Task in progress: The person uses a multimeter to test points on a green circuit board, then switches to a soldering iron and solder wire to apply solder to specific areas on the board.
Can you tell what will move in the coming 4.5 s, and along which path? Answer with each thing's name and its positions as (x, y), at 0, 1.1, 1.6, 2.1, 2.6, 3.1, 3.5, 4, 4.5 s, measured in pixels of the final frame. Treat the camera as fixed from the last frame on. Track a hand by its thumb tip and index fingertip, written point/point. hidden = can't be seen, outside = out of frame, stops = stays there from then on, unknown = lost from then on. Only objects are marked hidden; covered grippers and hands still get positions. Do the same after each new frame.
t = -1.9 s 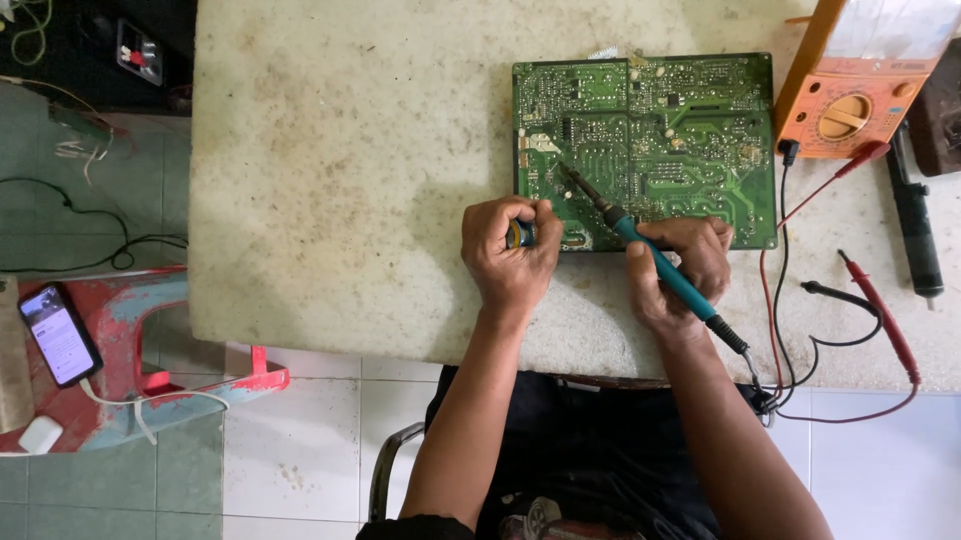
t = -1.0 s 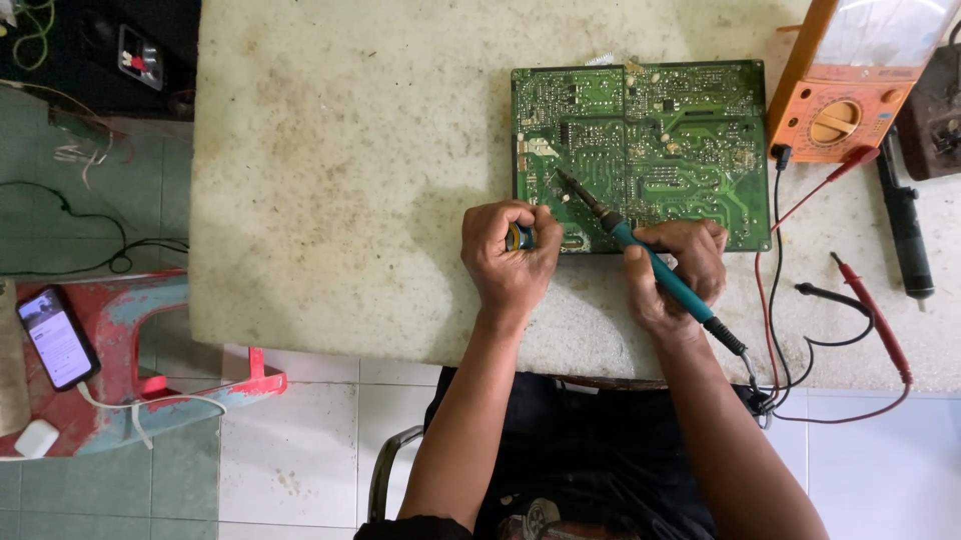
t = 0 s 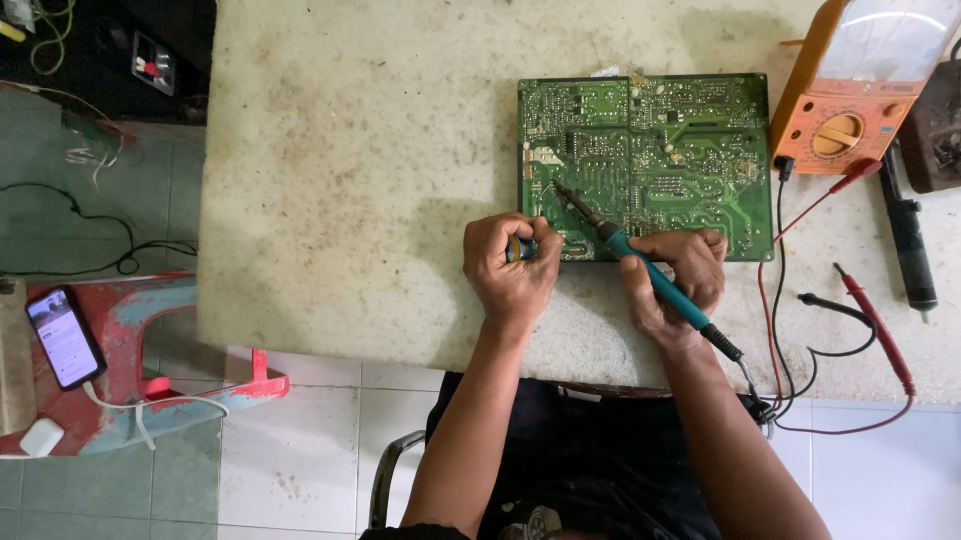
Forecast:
teal soldering iron: (646, 268) (632, 267) (641, 272) (637, 272) (656, 274) (641, 283) stops
left hand: (537, 223)/(531, 241) (527, 220)/(524, 242) (523, 228)/(520, 248) (522, 226)/(520, 246) (530, 226)/(526, 246) (532, 227)/(527, 247) (533, 227)/(527, 247) (518, 234)/(516, 253) (519, 232)/(516, 251)
right hand: (622, 255)/(631, 246) (609, 256)/(618, 242) (618, 261)/(625, 247) (610, 260)/(618, 249) (635, 260)/(641, 250) (615, 269)/(625, 259) (611, 274)/(617, 264) stops

